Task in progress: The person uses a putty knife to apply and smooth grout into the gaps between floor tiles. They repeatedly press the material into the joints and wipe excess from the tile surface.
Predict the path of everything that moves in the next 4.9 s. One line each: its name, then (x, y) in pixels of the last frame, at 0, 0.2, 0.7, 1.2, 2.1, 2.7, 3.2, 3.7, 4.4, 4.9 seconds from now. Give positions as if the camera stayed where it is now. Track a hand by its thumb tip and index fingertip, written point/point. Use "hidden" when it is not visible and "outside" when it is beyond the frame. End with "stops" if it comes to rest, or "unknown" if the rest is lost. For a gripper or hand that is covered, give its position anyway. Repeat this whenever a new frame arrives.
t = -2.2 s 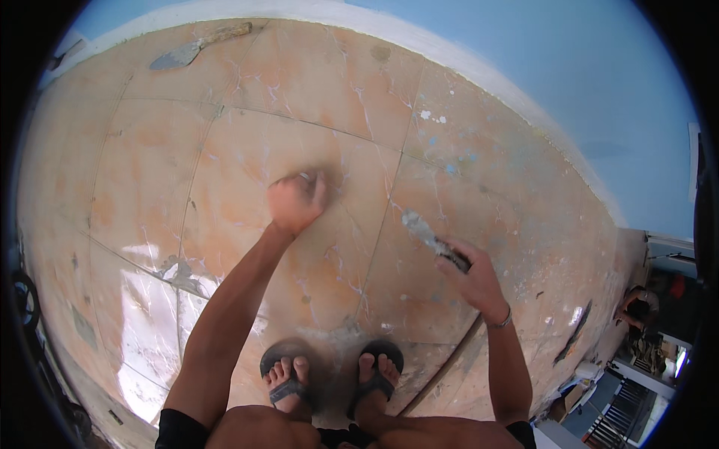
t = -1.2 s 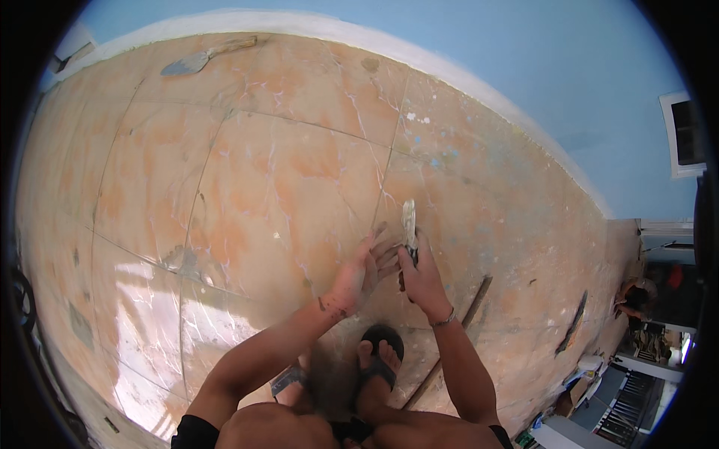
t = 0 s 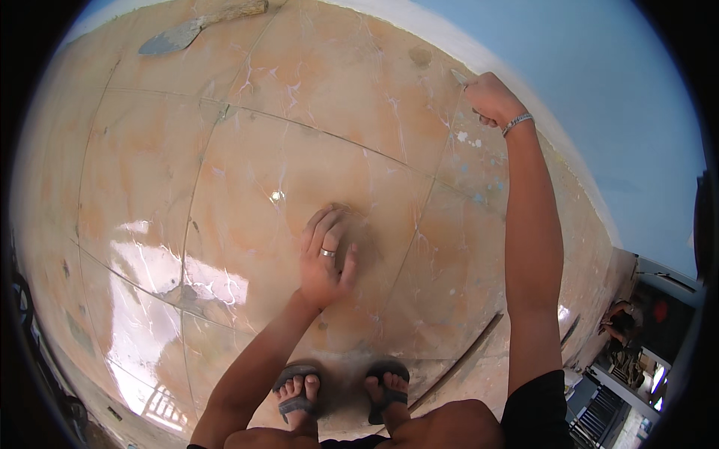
small cement-crusted putty knife: (467, 86) (460, 129) (449, 192) (493, 318) (347, 340) (379, 376) (367, 388) (341, 397) (340, 386) (342, 385)
left hand: (350, 244)/(349, 222) (351, 243)/(349, 220) (349, 236)/(349, 213) (277, 259)/(250, 231) (379, 425)/(365, 426) (373, 385)/(369, 369) (361, 388)/(362, 373) (330, 403)/(320, 386) (335, 410)/(341, 414) (337, 404)/(338, 404)
right hand: (463, 101)/(465, 110) (464, 126)/(467, 126) (453, 202)/(449, 192) (495, 328)/(492, 302) (362, 354)/(354, 331) (390, 392)/(383, 370) (375, 412)/(367, 378) (355, 380)/(341, 371) (328, 400)/(329, 395) (331, 400)/(335, 392)

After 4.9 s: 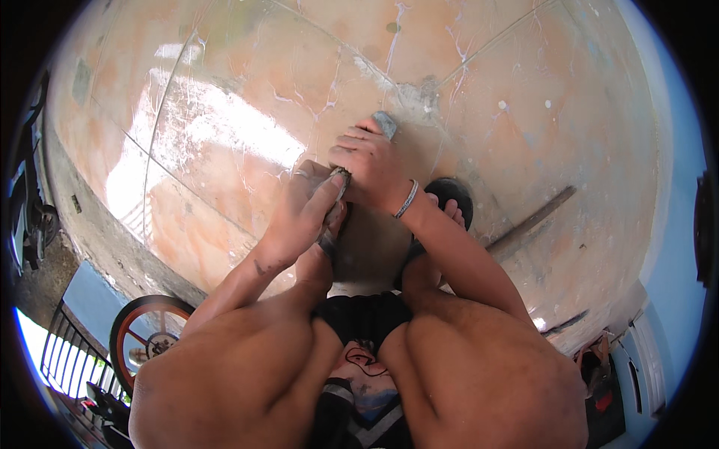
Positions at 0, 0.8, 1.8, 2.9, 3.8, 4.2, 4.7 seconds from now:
small cement-crusted putty knife: (361, 152) (363, 141) (357, 150) (358, 137) (356, 117) (359, 112) (356, 106)
left hand: (340, 172)/(338, 181) (341, 158)/(335, 171) (340, 170)/(329, 175) (334, 149)/(330, 161) (340, 131)/(328, 144) (341, 122)/(328, 137) (342, 103)/(327, 116)
right hand: (330, 176)/(342, 167) (331, 164)/(343, 159) (322, 171)/(339, 163) (320, 159)/(336, 150) (317, 133)/(338, 130) (316, 125)/(339, 123) (309, 113)/(331, 112)

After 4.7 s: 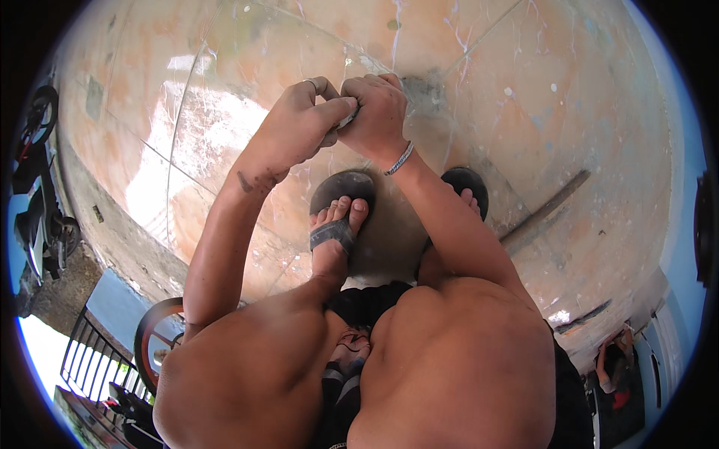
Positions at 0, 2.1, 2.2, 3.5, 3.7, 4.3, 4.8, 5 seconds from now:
small cement-crusted putty knife: (365, 103) (428, 139) (428, 138) (423, 126) (425, 124) stops
left hand: (351, 101)/(338, 115) (416, 148)/(414, 109) (416, 148)/(414, 109) (409, 138)/(406, 102) (412, 139)/(408, 104) stops
right hand: (322, 113)/(342, 111) (427, 162)/(430, 125) (427, 161)/(430, 124) (423, 147)/(426, 116) (425, 147)/(427, 118) (430, 151)/(431, 121) (434, 154)/(435, 128) (434, 153)/(435, 127)

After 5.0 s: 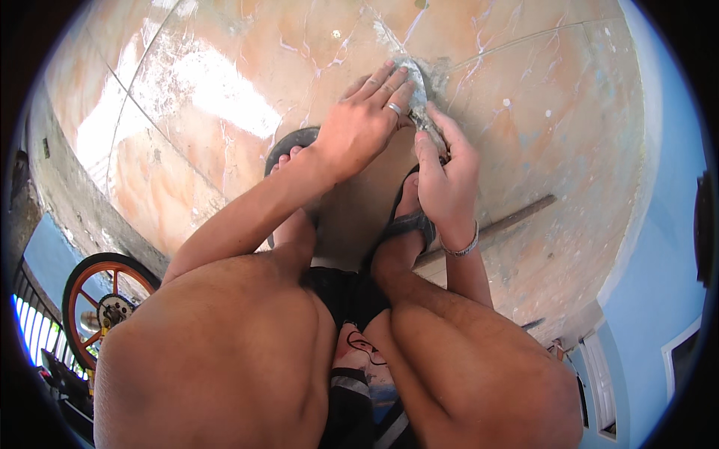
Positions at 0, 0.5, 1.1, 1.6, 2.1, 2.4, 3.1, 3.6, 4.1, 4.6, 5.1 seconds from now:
small cement-crusted putty knife: (421, 111) (417, 105) (422, 111) (423, 103) (422, 92) (420, 97) (410, 80) (406, 77) (397, 62) (384, 44) (388, 51)
left hand: (399, 120)/(411, 83) (395, 117)/(407, 79) (396, 112)/(409, 76) (395, 107)/(409, 73) (398, 101)/(407, 66) (397, 103)/(408, 67) (388, 94)/(396, 60) (384, 90)/(393, 54) (374, 78)/(383, 41) (365, 60)/(370, 26) (362, 51)/(365, 18)
right hand: (422, 138)/(427, 113) (420, 132)/(425, 105) (424, 127)/(428, 101) (425, 123)/(430, 97) (428, 117)/(428, 95) (427, 113)/(428, 85) (418, 108)/(420, 84) (415, 103)/(417, 79) (406, 91)/(406, 71) (391, 66)/(394, 45) (389, 57)/(389, 40)

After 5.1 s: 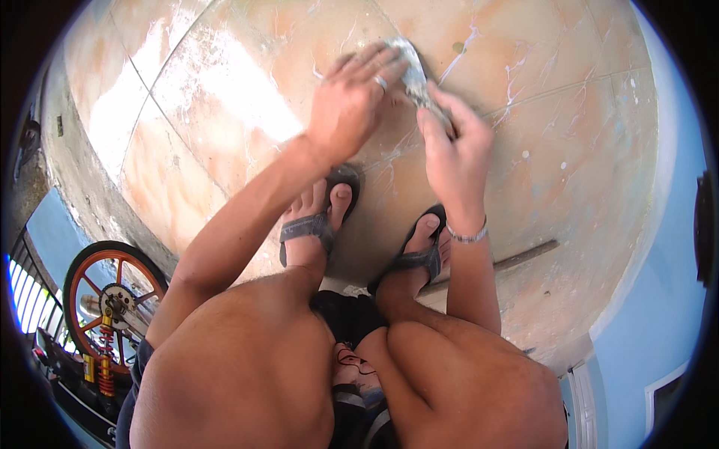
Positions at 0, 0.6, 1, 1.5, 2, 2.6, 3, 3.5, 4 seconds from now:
small cement-crusted putty knife: (420, 93) (447, 175) (439, 162) (438, 157) (437, 155) (436, 152) (439, 140) (437, 133) (434, 134)
left hand: (393, 87)/(401, 54) (409, 182)/(435, 140) (416, 158)/(438, 120) (415, 155)/(439, 119) (414, 151)/(437, 115) (411, 151)/(434, 117) (414, 140)/(437, 108) (412, 138)/(435, 105) (409, 143)/(431, 109)
right hand: (421, 104)/(423, 82) (452, 199)/(457, 166) (439, 179)/(450, 152) (437, 177)/(448, 151) (438, 172)/(445, 146) (436, 173)/(443, 148) (440, 163)/(445, 139) stops

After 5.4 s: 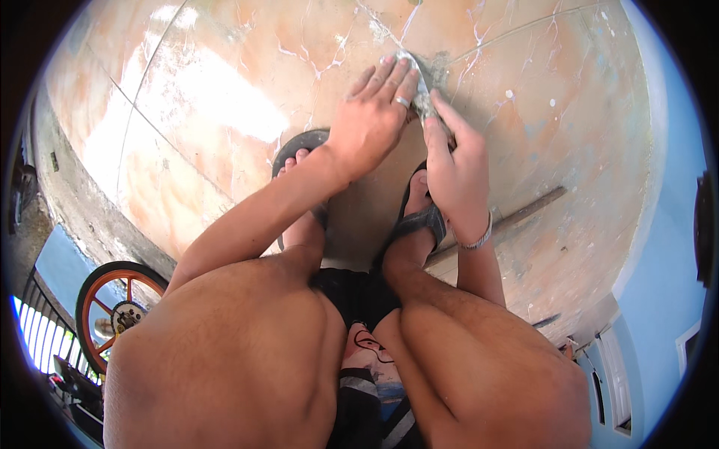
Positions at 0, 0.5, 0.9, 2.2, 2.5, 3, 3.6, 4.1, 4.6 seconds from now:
small cement-crusted putty knife: (425, 103) (433, 115) (424, 101) (399, 57) (395, 53) (412, 71) (429, 99) (424, 98) (421, 103)
left hand: (403, 108)/(412, 67) (407, 114)/(419, 74) (403, 109)/(413, 70) (382, 76)/(391, 39) (379, 73)/(387, 35) (391, 80)/(396, 40) (406, 103)/(410, 64) (400, 105)/(410, 62) (399, 111)/(410, 69)
right hand: (431, 119)/(431, 99) (437, 121)/(436, 99) (432, 116)/(434, 96) (407, 80)/(410, 66) (404, 75)/(406, 58) (420, 80)/(420, 65) (434, 102)/(430, 84) (432, 106)/(430, 84) (429, 122)/(430, 94)

